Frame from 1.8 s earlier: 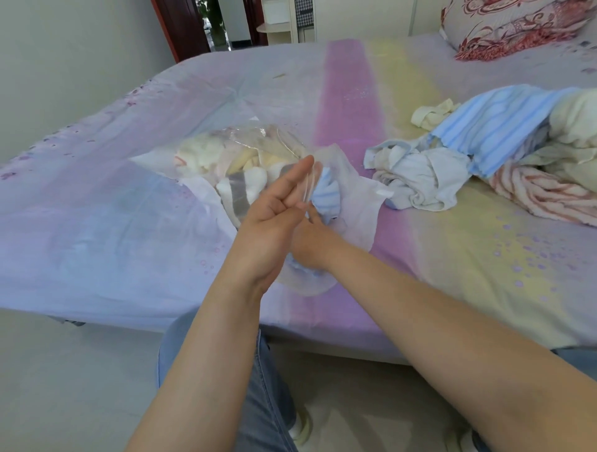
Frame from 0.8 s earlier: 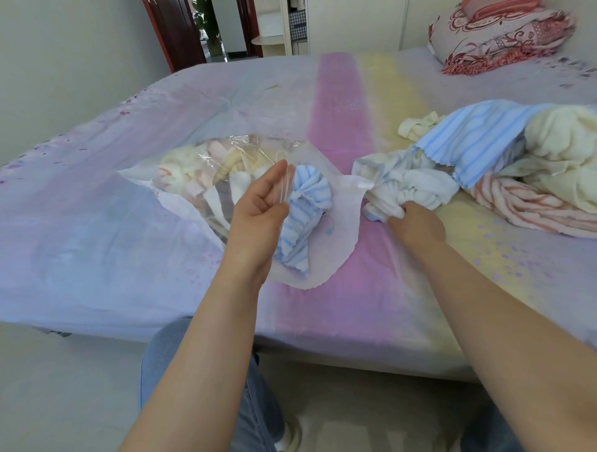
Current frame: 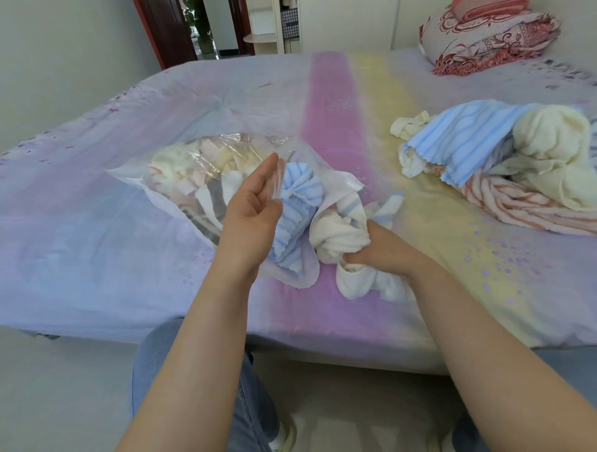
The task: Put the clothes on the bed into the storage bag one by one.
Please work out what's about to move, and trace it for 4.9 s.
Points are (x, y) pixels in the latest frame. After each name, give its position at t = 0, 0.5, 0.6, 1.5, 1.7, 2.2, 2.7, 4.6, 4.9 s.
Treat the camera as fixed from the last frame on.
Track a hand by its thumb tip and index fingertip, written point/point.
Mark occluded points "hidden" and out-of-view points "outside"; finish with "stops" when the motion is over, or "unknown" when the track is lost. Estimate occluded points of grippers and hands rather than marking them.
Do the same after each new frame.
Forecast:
clear plastic storage bag: (238, 194) (238, 198) (237, 197) (244, 200) (239, 201) (236, 197) (233, 199) (256, 186) (257, 188)
white garment with blue trim: (353, 242) (329, 257) (327, 260) (243, 221) (233, 223) (232, 199) (234, 189) (252, 167) (252, 167)
blue striped garment: (464, 135) (464, 135) (464, 135) (464, 135) (464, 135) (464, 135) (464, 135) (467, 130) (488, 143)
left hand: (274, 209)/(274, 160) (258, 208)/(271, 160) (253, 208)/(265, 159) (216, 194)/(244, 141) (216, 192)/(243, 140) (211, 193)/(239, 136) (206, 187)/(233, 133) (322, 191)/(322, 130) (321, 197)/(319, 135)
right hand: (344, 258)/(344, 238) (311, 257)/(350, 216) (306, 265)/(333, 221) (239, 206)/(261, 193) (225, 248)/(251, 205) (227, 194)/(256, 189) (233, 227)/(255, 203) (435, 172)/(441, 170) (399, 217)/(401, 188)

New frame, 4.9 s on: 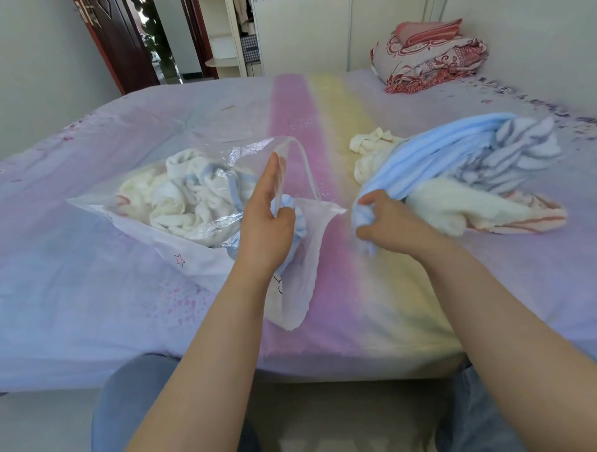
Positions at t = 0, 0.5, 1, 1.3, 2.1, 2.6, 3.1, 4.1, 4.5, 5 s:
clear plastic storage bag: (215, 214) (216, 214) (214, 218) (211, 222) (218, 219) (217, 224) (217, 224) (225, 234) (224, 231) (218, 227)
blue striped garment: (424, 158) (466, 214) (390, 263) (392, 301) (256, 257) (244, 251) (181, 213) (196, 225) stops
purple striped garment: (515, 154) (515, 154) (515, 154) (515, 154) (515, 154) (515, 154) (515, 154) (469, 240) (454, 242) (345, 309)
left hand: (279, 218)/(273, 159) (278, 221)/(270, 161) (276, 229)/(268, 168) (272, 234)/(265, 172) (220, 223)/(196, 162) (216, 214)/(230, 199) (216, 222)/(229, 206) (256, 222)/(272, 213) (258, 221)/(274, 214) (255, 220)/(268, 206)
right hand: (357, 230)/(357, 203) (391, 240)/(403, 210) (345, 265)/(354, 266) (366, 312)/(381, 310) (257, 217)/(257, 214) (229, 250)/(244, 200) (210, 254)/(212, 243) (391, 248)/(401, 246) (437, 259)/(449, 255) (333, 273)/(347, 224)

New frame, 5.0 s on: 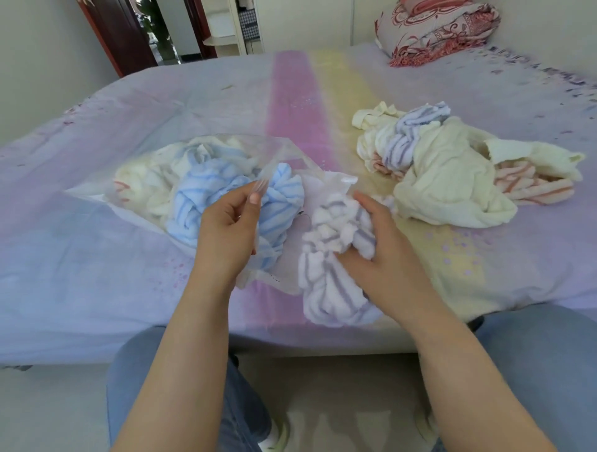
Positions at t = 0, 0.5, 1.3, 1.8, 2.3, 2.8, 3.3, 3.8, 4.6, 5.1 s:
clear plastic storage bag: (216, 198) (212, 201) (203, 207) (207, 206) (207, 204) (202, 203) (207, 201) (210, 199) (215, 192) (214, 192)
purple striped garment: (338, 261) (271, 230) (254, 219) (272, 219) stops
cream garment: (450, 177) (450, 177) (450, 177) (453, 171) (388, 204) (367, 192) (364, 227) (339, 257) (266, 180) (271, 166)
left hand: (253, 190)/(265, 177) (247, 198)/(258, 183) (228, 234)/(237, 196) (258, 210)/(264, 186) (259, 210)/(268, 189) (256, 207)/(266, 189) (252, 199)/(248, 178) (248, 169)/(253, 156) (236, 153)/(250, 140) (235, 152)/(251, 141)
right hand: (332, 241)/(346, 192) (262, 265)/(264, 220) (235, 243)/(235, 209) (399, 200)/(409, 167) (355, 253)/(355, 257) (387, 155)/(383, 151) (348, 215)/(352, 209) (338, 301)/(335, 245) (255, 204)/(275, 176) (254, 209)/(247, 182)

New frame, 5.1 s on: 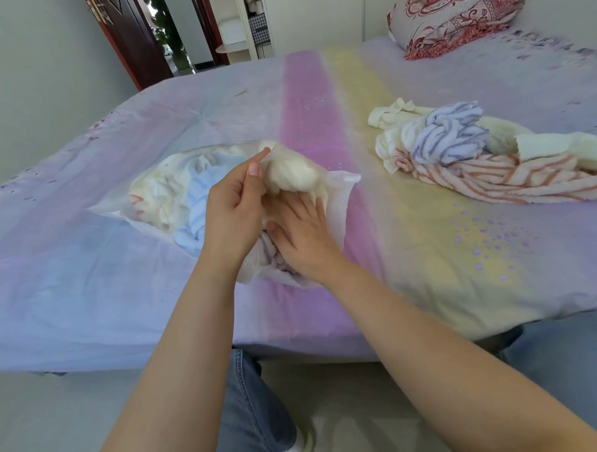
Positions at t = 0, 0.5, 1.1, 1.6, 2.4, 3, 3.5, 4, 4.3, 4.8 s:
clear plastic storage bag: (233, 205) (233, 200) (235, 203) (243, 201) (237, 209) (236, 208) (237, 206) (229, 212) (229, 213) (221, 212)
cream garment: (289, 175) (270, 170) (274, 172) (258, 176) stops
pink striped garment: (499, 177) (499, 177) (499, 177) (499, 177) (435, 224) (363, 251) (284, 245) (237, 239) (246, 247) (197, 220)
left hand: (253, 164)/(268, 151) (248, 162)/(266, 149) (244, 160)/(266, 149) (290, 161)/(309, 154) (292, 182)/(310, 170) (296, 206)/(290, 174) (250, 233)/(248, 191) (230, 240)/(250, 219) (232, 235)/(240, 205) (207, 236)/(212, 202)
right hand: (273, 219)/(265, 192) (241, 186)/(238, 191) (232, 200)/(235, 179) (390, 195)/(395, 176) (350, 256)/(356, 244) (340, 276)/(340, 238) (259, 237)/(251, 234) (231, 243)/(233, 234) (278, 294)/(285, 255) (236, 252)/(210, 233)

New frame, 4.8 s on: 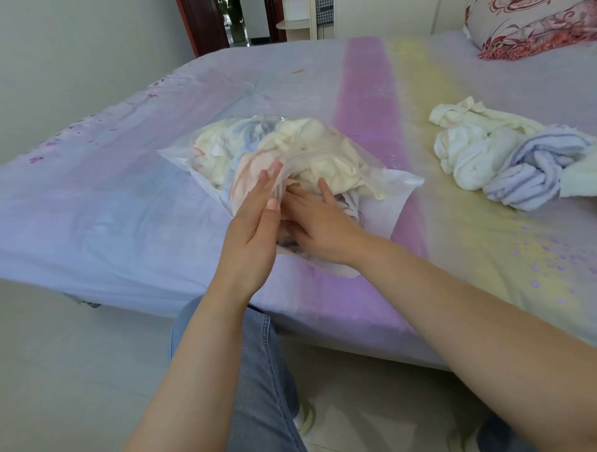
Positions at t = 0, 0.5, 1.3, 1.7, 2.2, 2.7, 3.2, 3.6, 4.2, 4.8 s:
clear plastic storage bag: (285, 177) (283, 173) (289, 176) (289, 176) (289, 176) (286, 178) (277, 181) (272, 176) stops
pink striped garment: (257, 182) (243, 175) (241, 181) stops
purple striped garment: (538, 168) (538, 168) (539, 163) (433, 238) (395, 247) (322, 203) (290, 220) (279, 208) (304, 196) (290, 202)
left hand: (272, 196)/(281, 165) (260, 191)/(282, 193) (404, 201)/(409, 153) (451, 279)/(438, 217) (396, 270)/(383, 206) (322, 251)/(332, 274) (289, 257)/(307, 271) (276, 248)/(298, 264) (292, 259)/(312, 276) (327, 257)/(339, 268)
right hand: (289, 220)/(266, 198) (254, 214)/(247, 196) (503, 198)/(525, 183) (431, 254)/(420, 243) (395, 256)/(388, 231) (339, 215)/(326, 176) (295, 225)/(291, 215) (278, 213)/(273, 200) (267, 222)/(271, 224) (314, 214)/(286, 206)

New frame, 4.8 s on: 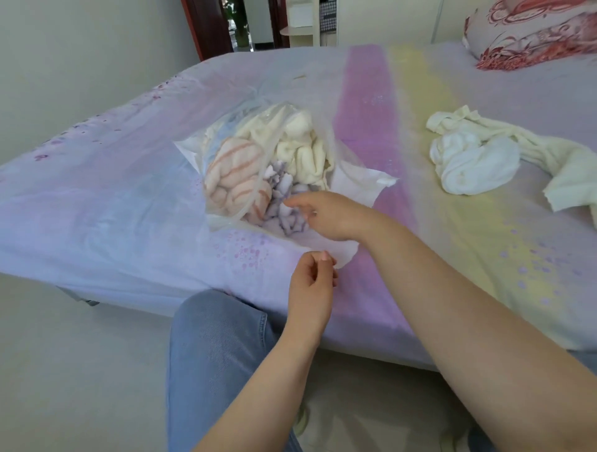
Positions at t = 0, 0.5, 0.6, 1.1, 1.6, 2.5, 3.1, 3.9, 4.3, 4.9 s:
clear plastic storage bag: (275, 177) (277, 182) (277, 182) (277, 182) (277, 182) (277, 182) (263, 176) (262, 186) (265, 183) (272, 184)
long cream garment: (562, 160) (562, 160) (589, 176) (485, 239) (448, 266) (388, 279) (307, 209) (286, 193) (282, 198) (288, 205)
white cloth: (474, 162) (474, 162) (474, 162) (474, 162) (474, 162) (474, 162) (474, 162) (474, 162) (474, 162) (401, 181)
small off-white cloth: hidden hidden hidden hidden (468, 146) (464, 169) stops
left hand: (323, 255)/(334, 266) (443, 245)/(452, 250) (444, 246)/(453, 251) (461, 273)/(432, 210) (426, 261)/(397, 246) (374, 285)/(364, 253) (280, 252)/(290, 279) (278, 254)/(269, 298) (272, 247)/(274, 287) (299, 245)/(297, 272)
right hand: (311, 214)/(285, 207) (551, 198)/(562, 199) (549, 208)/(559, 213) (457, 296)/(458, 286) (454, 256)/(459, 237) unknown

